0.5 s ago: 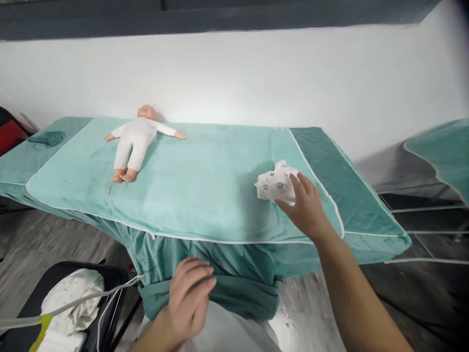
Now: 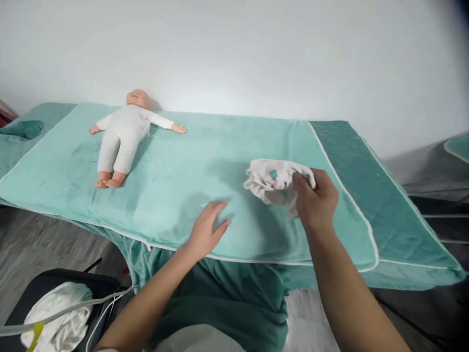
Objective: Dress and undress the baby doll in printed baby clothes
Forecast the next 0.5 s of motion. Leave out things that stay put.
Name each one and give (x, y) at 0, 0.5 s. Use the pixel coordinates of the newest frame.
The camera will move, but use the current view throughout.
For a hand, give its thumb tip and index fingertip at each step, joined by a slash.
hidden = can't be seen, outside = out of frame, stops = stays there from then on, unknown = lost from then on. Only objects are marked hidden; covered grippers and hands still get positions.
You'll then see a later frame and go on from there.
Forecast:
white printed baby garment: (278, 182) (219, 180)
left hand: (229, 224)/(229, 205) (189, 162)/(189, 161)
right hand: (294, 175)/(293, 174) (227, 153)/(228, 159)

